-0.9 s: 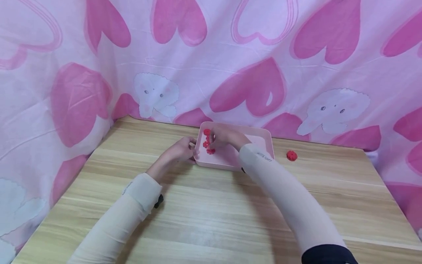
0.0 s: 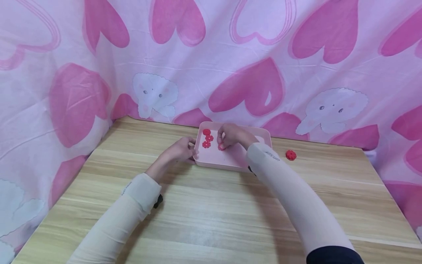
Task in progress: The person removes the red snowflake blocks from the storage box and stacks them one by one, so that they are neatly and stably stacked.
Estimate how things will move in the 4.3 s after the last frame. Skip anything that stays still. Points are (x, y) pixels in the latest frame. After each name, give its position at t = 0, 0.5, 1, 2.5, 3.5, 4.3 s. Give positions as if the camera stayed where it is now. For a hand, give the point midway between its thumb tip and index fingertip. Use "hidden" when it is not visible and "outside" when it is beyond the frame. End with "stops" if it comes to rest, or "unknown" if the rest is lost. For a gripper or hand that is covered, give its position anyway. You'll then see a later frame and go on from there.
red snowflake block: (222, 147) (223, 146) (232, 141) (291, 152) stops
right hand: (221, 146) (223, 145) (233, 139) (296, 151) (284, 144) (216, 138)

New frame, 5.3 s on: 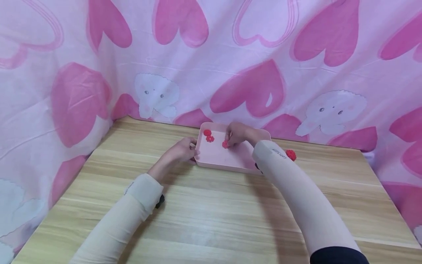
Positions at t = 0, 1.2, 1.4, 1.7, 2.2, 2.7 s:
red snowflake block: (226, 144) (248, 136) (260, 135) (279, 137) (291, 151) (291, 153)
right hand: (229, 144) (253, 135) (264, 134) (283, 136) (297, 151) (299, 151)

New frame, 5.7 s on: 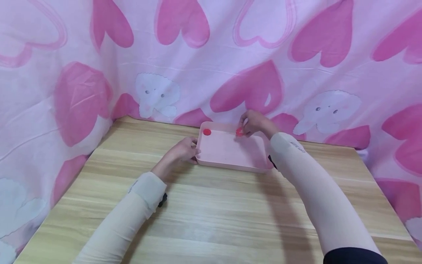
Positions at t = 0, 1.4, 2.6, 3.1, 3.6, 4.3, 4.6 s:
red snowflake block: (239, 133) (289, 151) (289, 151) (289, 151) (289, 151) (289, 151) hidden
red snowflake block: (207, 132) (207, 132) (207, 132) (214, 134) (219, 139) (221, 138) (233, 131)
right hand: (244, 131) (296, 148) (215, 132) (223, 132) (220, 139) (222, 137) (234, 129)

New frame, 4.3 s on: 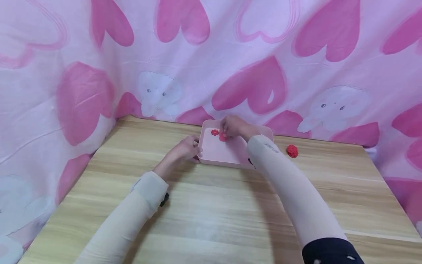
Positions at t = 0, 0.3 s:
red snowflake block: (223, 136) (235, 129)
right hand: (224, 135) (236, 127)

